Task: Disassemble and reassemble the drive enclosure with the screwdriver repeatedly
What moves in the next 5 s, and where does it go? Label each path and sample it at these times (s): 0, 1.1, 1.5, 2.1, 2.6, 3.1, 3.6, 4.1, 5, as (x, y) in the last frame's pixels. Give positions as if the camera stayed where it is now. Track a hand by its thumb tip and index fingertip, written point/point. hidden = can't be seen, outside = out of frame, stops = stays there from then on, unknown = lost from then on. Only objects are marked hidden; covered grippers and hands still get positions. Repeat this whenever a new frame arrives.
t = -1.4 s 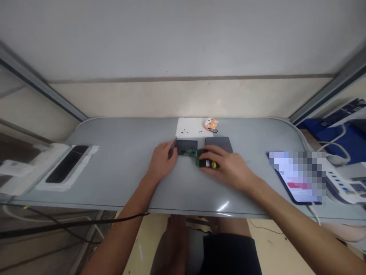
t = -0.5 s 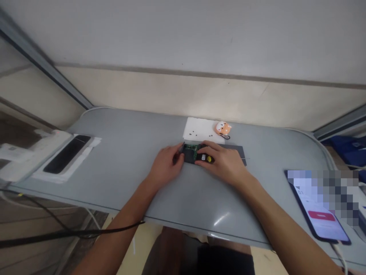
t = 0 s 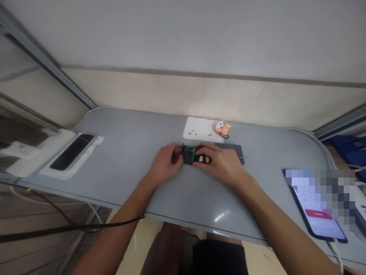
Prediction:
black and yellow screwdriver: (208, 160) (241, 140) (228, 137) (233, 138) (233, 147) (226, 152) (219, 156) (220, 156) (221, 153)
left hand: (181, 156)/(182, 150) (191, 165)/(197, 155) (190, 164)/(197, 157) (188, 163)/(198, 157) (189, 163)/(198, 157) (191, 162)/(194, 154) (190, 158)/(191, 157) stops
right hand: (196, 161)/(197, 154) (256, 123)/(240, 125) (228, 129)/(225, 135) (244, 126)/(231, 137) (243, 134)/(229, 147) (234, 139)/(224, 151) (225, 143)/(217, 156) (226, 143)/(217, 155) (227, 140)/(220, 153)

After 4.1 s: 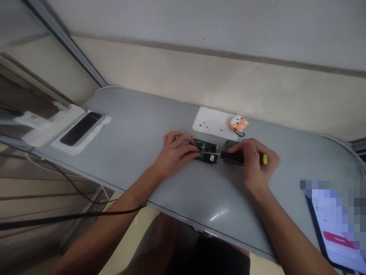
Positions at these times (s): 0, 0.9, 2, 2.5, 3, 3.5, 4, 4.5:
black and yellow screwdriver: (233, 156) (235, 154) (238, 153) (248, 139) (240, 139) (235, 141) stops
left hand: (198, 154)/(197, 152) (198, 153)/(200, 151) (199, 152)/(199, 151) (206, 148)/(206, 144) (212, 162)/(216, 145) stops
right hand: (243, 142)/(229, 155) (246, 139)/(234, 153) (251, 136)/(240, 149) (261, 131)/(258, 128) (244, 131)/(247, 130) (236, 132)/(240, 133) (236, 133)/(240, 133) (233, 135)/(238, 134)

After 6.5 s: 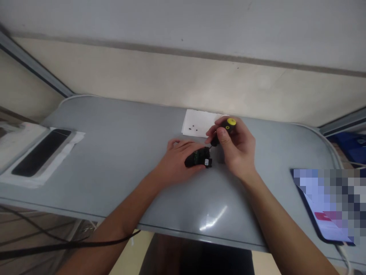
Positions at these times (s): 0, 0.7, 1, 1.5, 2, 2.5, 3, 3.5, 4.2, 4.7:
black and yellow screwdriver: (220, 134) (229, 132) (228, 133) (230, 133) (230, 133) (234, 130) (227, 133) (222, 135) stops
left hand: (204, 166)/(206, 149) (204, 165)/(205, 149) (205, 165)/(205, 148) (199, 156)/(198, 157) (200, 156)/(199, 157) (198, 151)/(198, 150) (203, 165)/(206, 146) stops
right hand: (218, 128)/(217, 127) (234, 120)/(231, 119) (233, 120)/(231, 120) (237, 116)/(233, 119) (242, 116)/(233, 118) (250, 116)/(236, 111) (228, 119)/(227, 118) (220, 124)/(223, 122) (217, 126)/(220, 123) (213, 129)/(216, 125)

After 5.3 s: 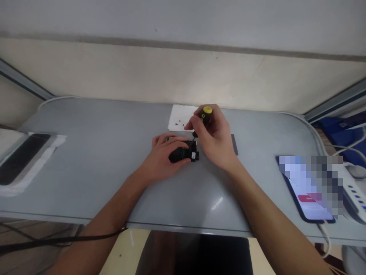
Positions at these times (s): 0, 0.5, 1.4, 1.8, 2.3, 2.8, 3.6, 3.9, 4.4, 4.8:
black and yellow screwdriver: (200, 126) (204, 125) (206, 128) (203, 129) (204, 128) (206, 129) (209, 130) stops
right hand: (193, 116)/(198, 117) (198, 111)/(203, 117) (196, 115)/(200, 116) (205, 111)/(202, 118) (214, 105)/(202, 116) (221, 98)/(199, 106) (213, 105)/(215, 120) (232, 93)/(206, 106) (236, 94)/(206, 109) (214, 102)/(212, 116)

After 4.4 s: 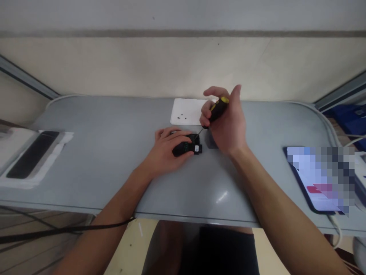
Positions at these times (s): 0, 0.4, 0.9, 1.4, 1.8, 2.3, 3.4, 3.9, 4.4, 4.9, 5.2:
black and yellow screwdriver: (212, 117) (213, 119) (213, 121) (213, 120) (211, 119) (208, 117) (222, 107) (207, 112) (207, 113) stops
left hand: (192, 151)/(191, 145) (191, 152)/(191, 145) (192, 151)/(191, 145) (192, 152)/(191, 145) (192, 152)/(191, 146) (192, 151)/(191, 145) (175, 133)/(180, 135) (175, 134)/(177, 130) stops
right hand: (239, 78)/(207, 99) (215, 89)/(214, 106) (228, 84)/(213, 106) (230, 80)/(214, 104) (214, 88)/(218, 106) (214, 92)/(208, 107) (234, 89)/(224, 97) (238, 83)/(217, 102) (231, 88)/(213, 106) (228, 87)/(212, 106) (226, 89)/(211, 106)

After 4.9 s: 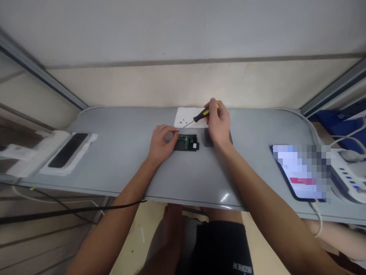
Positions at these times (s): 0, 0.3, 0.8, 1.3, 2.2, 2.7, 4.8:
black and yellow screwdriver: (200, 116) (199, 117) (198, 119) (195, 120) (183, 119) (176, 120) (221, 91)
right hand: (214, 97)/(205, 111) (212, 98)/(205, 111) (206, 101)/(203, 113) (200, 105)/(199, 114) (173, 103)/(180, 109) (178, 94)/(175, 108) (198, 86)/(192, 85)

